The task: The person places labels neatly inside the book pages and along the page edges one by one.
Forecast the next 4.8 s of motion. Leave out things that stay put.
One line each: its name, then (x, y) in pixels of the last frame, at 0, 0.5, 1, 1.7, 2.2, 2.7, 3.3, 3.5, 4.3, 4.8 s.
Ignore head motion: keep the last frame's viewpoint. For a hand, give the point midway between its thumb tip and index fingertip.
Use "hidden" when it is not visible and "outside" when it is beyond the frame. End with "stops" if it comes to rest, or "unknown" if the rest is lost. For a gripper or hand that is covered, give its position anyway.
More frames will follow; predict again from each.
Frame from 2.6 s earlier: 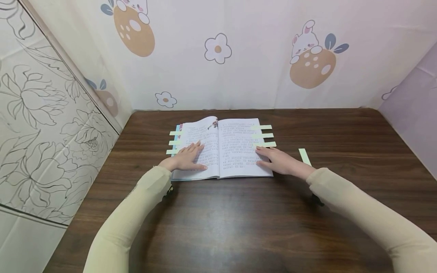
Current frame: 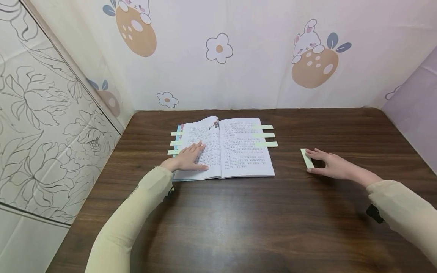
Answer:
pale green sticky label: (307, 159) (307, 159) (307, 158) (307, 156) (307, 154) (308, 153) (310, 152) (311, 151) (312, 146) (310, 146)
right hand: (315, 162) (315, 163) (316, 162) (316, 156) (320, 155) (323, 152) (327, 149) (329, 148) (333, 142) (330, 141)

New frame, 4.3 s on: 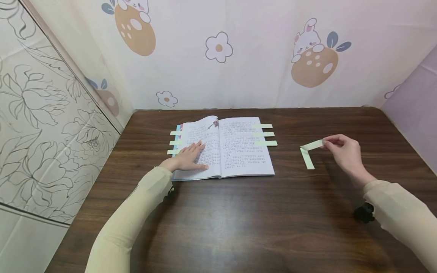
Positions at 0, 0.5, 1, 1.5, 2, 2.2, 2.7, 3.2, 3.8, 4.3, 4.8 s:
pale green sticky label: (312, 146) (309, 145) (300, 143) (290, 142) (283, 141) (282, 140) (277, 142) (271, 145) (267, 149) stops
right hand: (333, 141) (329, 140) (319, 140) (310, 140) (303, 140) (300, 141) (296, 141) (289, 141) (284, 146) (284, 148) (283, 150)

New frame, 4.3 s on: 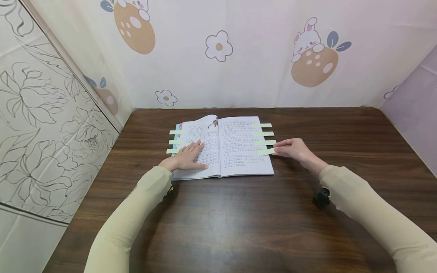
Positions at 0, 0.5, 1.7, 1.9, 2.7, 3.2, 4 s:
right hand: (283, 148) (283, 150) (268, 161) (267, 163) unknown

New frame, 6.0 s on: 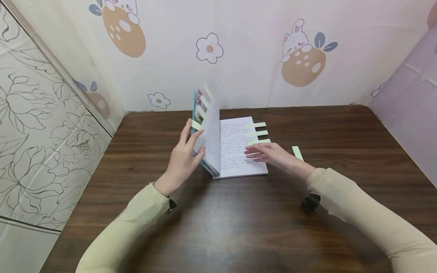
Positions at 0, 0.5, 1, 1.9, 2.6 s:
book with blue illustrated cover: (225, 142) (236, 141) (237, 139) (237, 142) (237, 144)
left hand: (208, 139) (241, 144) (254, 161) (245, 172) (240, 175)
right hand: (256, 148) (263, 137) (271, 138) (275, 156) (274, 164)

